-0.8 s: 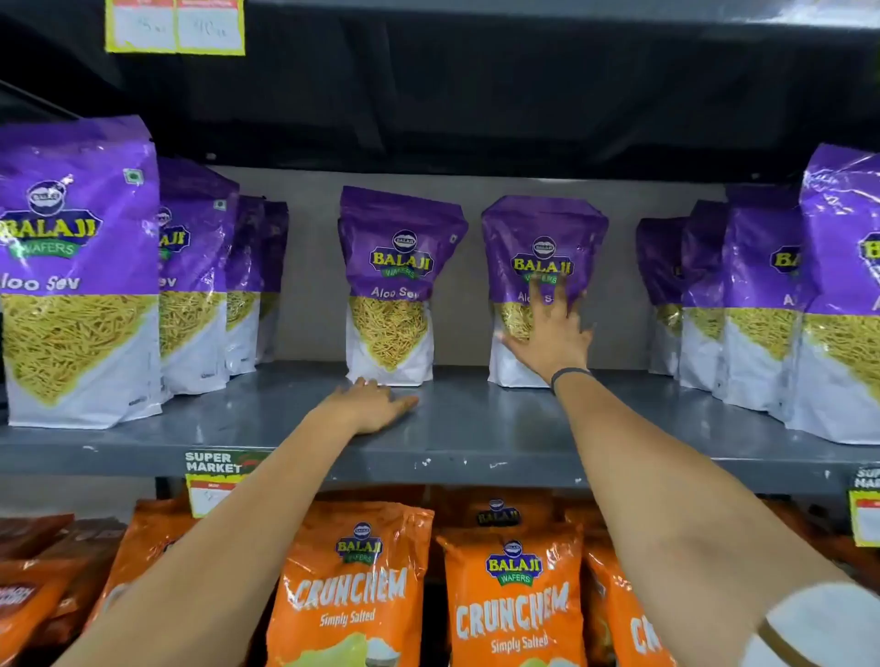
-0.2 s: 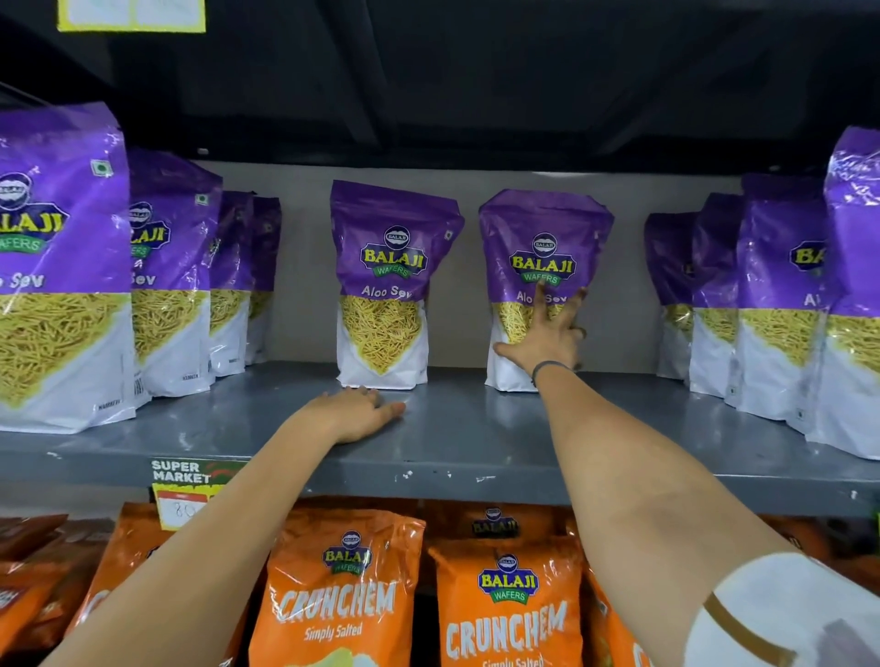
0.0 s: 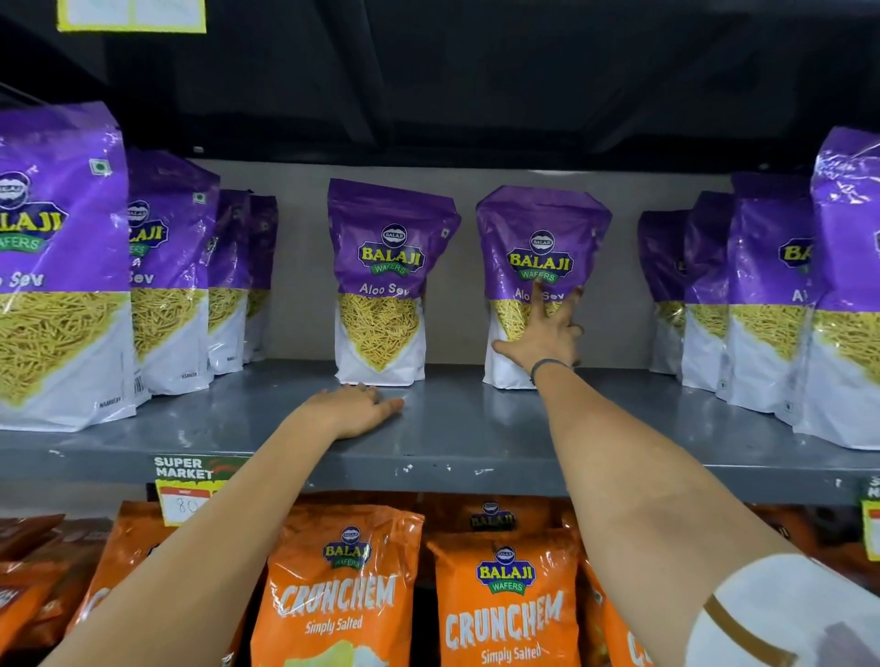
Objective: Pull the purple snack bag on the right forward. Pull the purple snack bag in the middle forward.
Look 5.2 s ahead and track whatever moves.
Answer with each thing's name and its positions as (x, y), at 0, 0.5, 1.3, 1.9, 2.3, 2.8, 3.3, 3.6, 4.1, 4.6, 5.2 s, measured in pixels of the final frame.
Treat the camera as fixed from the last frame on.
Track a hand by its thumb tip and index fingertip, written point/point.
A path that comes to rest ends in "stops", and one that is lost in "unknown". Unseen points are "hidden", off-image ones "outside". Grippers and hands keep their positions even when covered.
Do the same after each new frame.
purple Balaji Aloo Sev bag: (539, 286) (547, 285) (569, 285) (587, 283) (591, 285) stops
left hand: (399, 399)/(381, 390) (396, 397)/(377, 394) (398, 398)/(374, 390) (400, 398)/(375, 388) (400, 399)/(374, 388) (396, 397)/(374, 391) (325, 379)/(312, 366) (284, 386)/(269, 383) (294, 394)/(292, 396) stops
right hand: (491, 345)/(538, 283) (502, 351)/(547, 282) (514, 362)/(569, 284) (524, 369)/(588, 282) (527, 372)/(593, 281) (532, 368)/(600, 302) (462, 342)/(509, 284) (353, 309)/(388, 257) (332, 328)/(388, 270) (338, 333)/(376, 271) (327, 339)/(367, 268)

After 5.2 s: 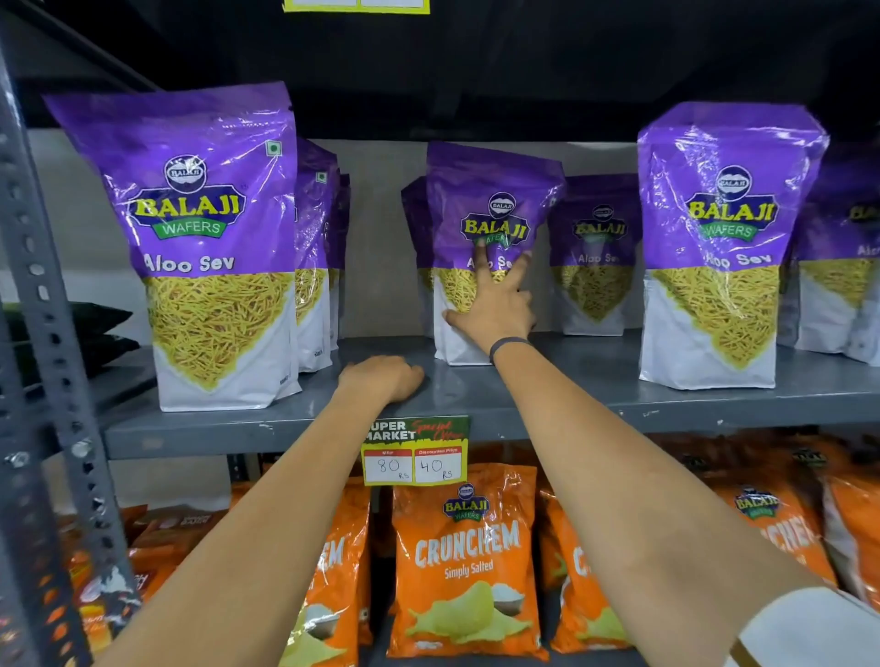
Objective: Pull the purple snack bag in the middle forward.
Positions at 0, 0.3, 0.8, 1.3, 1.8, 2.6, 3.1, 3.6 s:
purple Balaji Aloo Sev bag: (488, 254) (494, 253) (501, 252) (511, 250) (519, 247) (515, 251) stops
right hand: (445, 311)/(482, 242) (448, 315)/(487, 241) (450, 319)/(494, 239) (455, 328)/(503, 234) (457, 333)/(509, 228) (507, 360)/(506, 312) (502, 361)/(498, 311) (497, 359)/(492, 312)

